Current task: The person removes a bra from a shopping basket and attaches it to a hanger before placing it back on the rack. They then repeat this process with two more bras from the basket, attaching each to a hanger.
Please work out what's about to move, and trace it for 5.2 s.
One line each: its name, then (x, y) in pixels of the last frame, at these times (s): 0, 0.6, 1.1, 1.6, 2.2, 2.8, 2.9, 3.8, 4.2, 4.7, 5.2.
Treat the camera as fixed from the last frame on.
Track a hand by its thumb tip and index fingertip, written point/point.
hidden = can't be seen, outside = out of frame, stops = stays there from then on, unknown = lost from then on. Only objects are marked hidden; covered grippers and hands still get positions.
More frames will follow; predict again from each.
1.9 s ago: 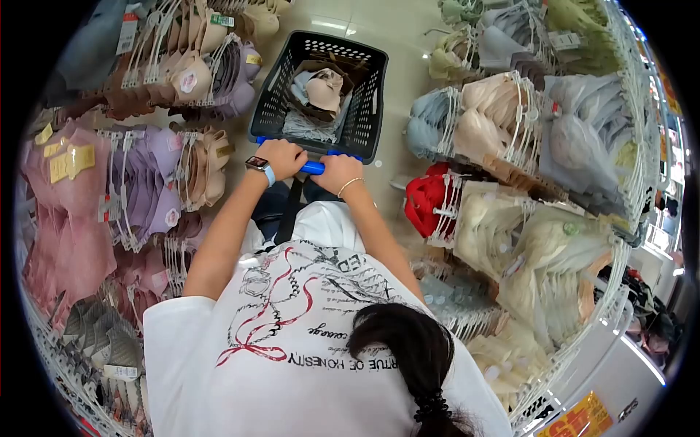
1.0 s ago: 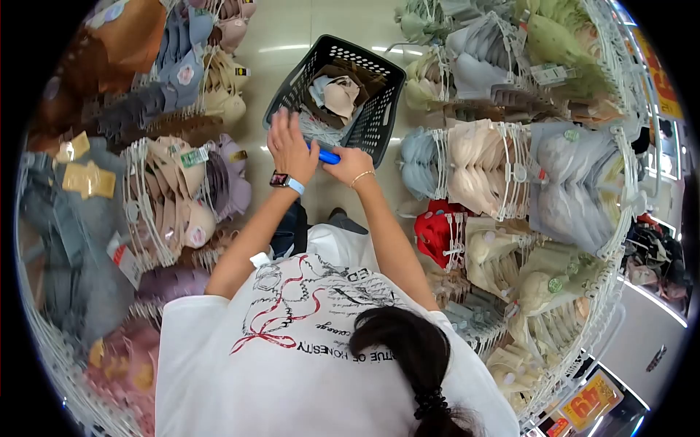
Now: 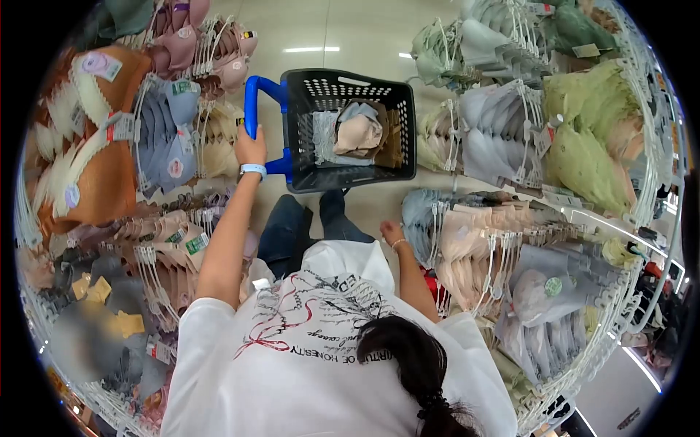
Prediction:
black shopping basket with blue handle: (345, 129) (325, 142) stops
white plastic clip hanger: hidden hidden hidden hidden hidden hidden hidden hidden (305, 136) (363, 152) (385, 183)
beige bra: (358, 134) (358, 134) (358, 134) (358, 134) (358, 134) (358, 134) (358, 134) (358, 134) (358, 134) (358, 134) (344, 128)
left hand: (261, 124)/(249, 124) (308, 154)/(310, 151) (312, 137)/(312, 133) (312, 141)/(312, 138) (312, 145)/(313, 144) (311, 147)/(311, 143) (311, 149)/(310, 143) (317, 134)/(314, 136) (305, 131)/(302, 132) (367, 158)/(366, 161) (348, 143)/(350, 137)
right hand: (378, 226)/(379, 222) (338, 191)/(344, 184) (327, 182)/(323, 180) (326, 183)/(322, 187) (323, 183)/(321, 185) (318, 192)/(318, 192) (320, 191)/(320, 193) (318, 197)/(318, 197) (321, 184)/(323, 183) (354, 163)/(369, 154) (380, 189)/(383, 186)

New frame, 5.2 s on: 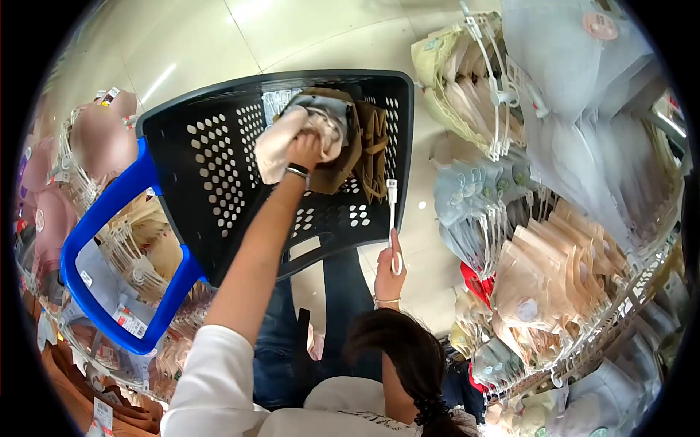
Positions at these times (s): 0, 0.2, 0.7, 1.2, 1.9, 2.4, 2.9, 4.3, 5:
white plastic clip hanger: (394, 229) (388, 227) (376, 215) (313, 210) outside hidden hidden hidden hidden
beige bra: (295, 140) (283, 137) (284, 139) (278, 190) outside hidden hidden hidden hidden
left hand: (316, 149)/(315, 137) (296, 139)/(298, 124) (301, 189)/(307, 178) (300, 292)/(308, 279) unknown
right hand: (388, 250)/(393, 234) (384, 248)/(389, 232) (361, 241)/(373, 216) (304, 247)/(295, 230) outside unknown

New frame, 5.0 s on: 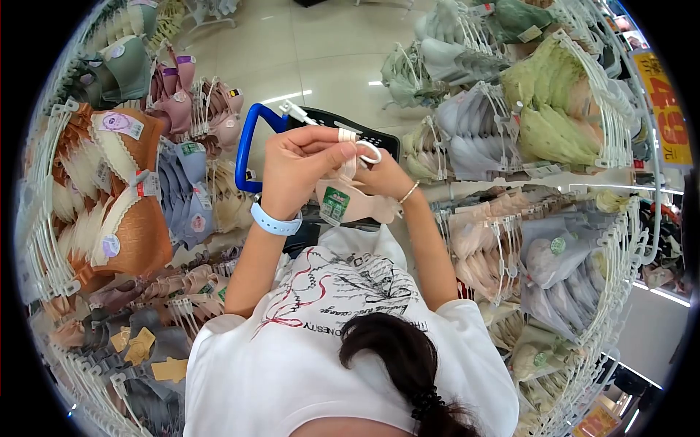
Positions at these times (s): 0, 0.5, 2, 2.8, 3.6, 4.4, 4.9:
white plastic clip hanger: (339, 140) (339, 120) (427, 126) (401, 141) (336, 178) (375, 316) (376, 386)
beige bra: (352, 194) (329, 181) (380, 152) (332, 182) (305, 222) (377, 339) (396, 396)
left hand: (348, 150)/(348, 139) (317, 123)/(320, 110) (391, 147)/(390, 135) (353, 162)/(355, 156) (320, 216)/(307, 203) (389, 334)/(390, 321) (395, 395)/(399, 383)
right hand: (346, 170)/(339, 157) (325, 154)/(326, 141) (405, 143)/(409, 138) (375, 161)/(379, 139) (334, 205)/(333, 198) (386, 324)/(378, 324) (394, 389)/(386, 381)

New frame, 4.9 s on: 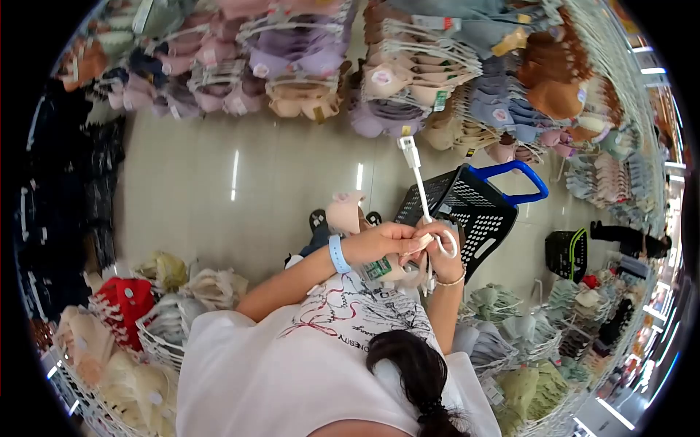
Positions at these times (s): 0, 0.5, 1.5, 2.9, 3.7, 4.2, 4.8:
white plastic clip hanger: (428, 221) (423, 226) (466, 243) (447, 220) (446, 222) (421, 231) (400, 215)
beige bra: (370, 240) (363, 247) (425, 260) (448, 247) (410, 242) stops
left hand: (420, 243)/(426, 252) (415, 254)/(420, 260) (396, 219)/(403, 210) (424, 228)/(432, 219) (423, 236)/(426, 237) (409, 216)/(420, 217) (384, 201)/(395, 198)
right hand: (427, 243)/(415, 233) (422, 252)/(411, 238) (453, 263)/(453, 258) (434, 231)/(435, 233) (433, 236)/(433, 236) (422, 252)/(424, 211) (434, 259)/(433, 246)

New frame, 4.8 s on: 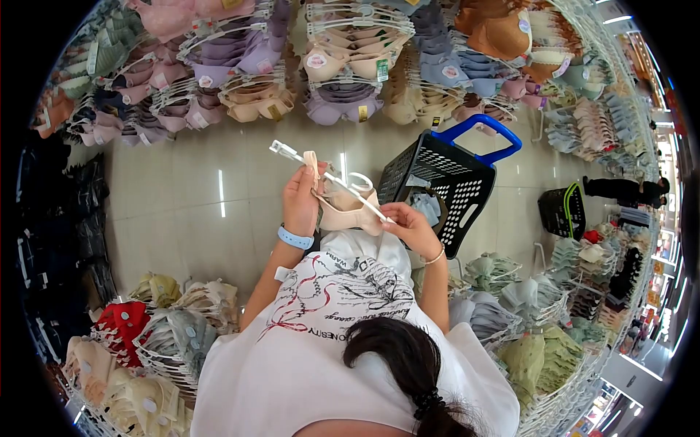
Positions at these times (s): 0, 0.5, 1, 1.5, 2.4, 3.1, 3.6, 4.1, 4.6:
white plastic clip hanger: (337, 184) (335, 185) (322, 181) (342, 150) (292, 132) (292, 131) (289, 130) (286, 142) (280, 169)
beige bra: (346, 208) (333, 204) (329, 204) (337, 204) (342, 206) (341, 204) (341, 203) (336, 198) (365, 198)
left hand: (308, 169)/(321, 165) (293, 166)/(306, 161) (287, 167)/(300, 161) (301, 170)/(312, 166) (349, 195)/(353, 194) (350, 194)/(351, 193) (351, 192)/(354, 189) (352, 197)/(356, 193) (314, 152)/(318, 152)
right hand: (384, 224)/(382, 211) (377, 235)/(383, 209) (365, 219)/(368, 199) (392, 196)/(393, 191) (370, 177)/(368, 178) (369, 175)/(368, 175) (369, 174)/(366, 173) (367, 176)/(365, 173) (403, 178)/(397, 171)

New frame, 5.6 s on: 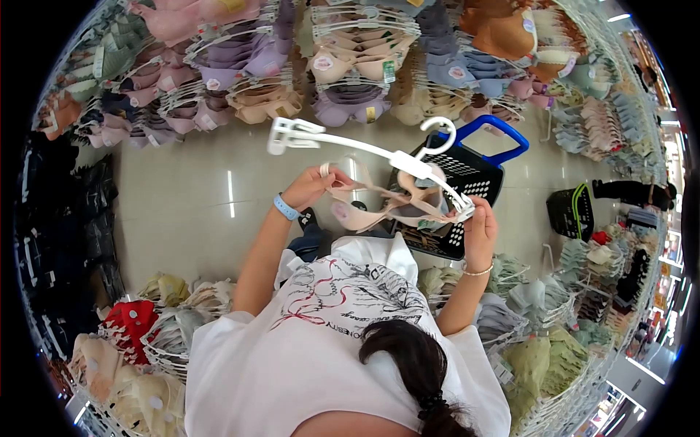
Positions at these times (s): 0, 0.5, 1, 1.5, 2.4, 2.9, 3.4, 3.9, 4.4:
white plastic clip hanger: (409, 165) (388, 198) (368, 204) (363, 221) (375, 251) (407, 195) (436, 170) (436, 167) (440, 174)
beige bra: (385, 202) (344, 196) (302, 186) (303, 200) (348, 191) (364, 180) (392, 152) (373, 185) (335, 167)
left hand: (333, 177)/(346, 179) (334, 206)/(343, 182) (358, 216)/(363, 200) (322, 231)/(340, 187) (343, 232)/(353, 212) (338, 196)/(345, 184) (372, 143)/(401, 121) (353, 184)/(348, 176) (389, 174)/(382, 167)
right hand: (479, 207)/(465, 199) (437, 214)/(427, 210) (371, 231)/(401, 182) (353, 222)/(354, 199) (359, 251)/(352, 240) (403, 171)/(401, 156) (426, 139)/(423, 109) (419, 146)/(423, 104) (418, 137)/(403, 122)

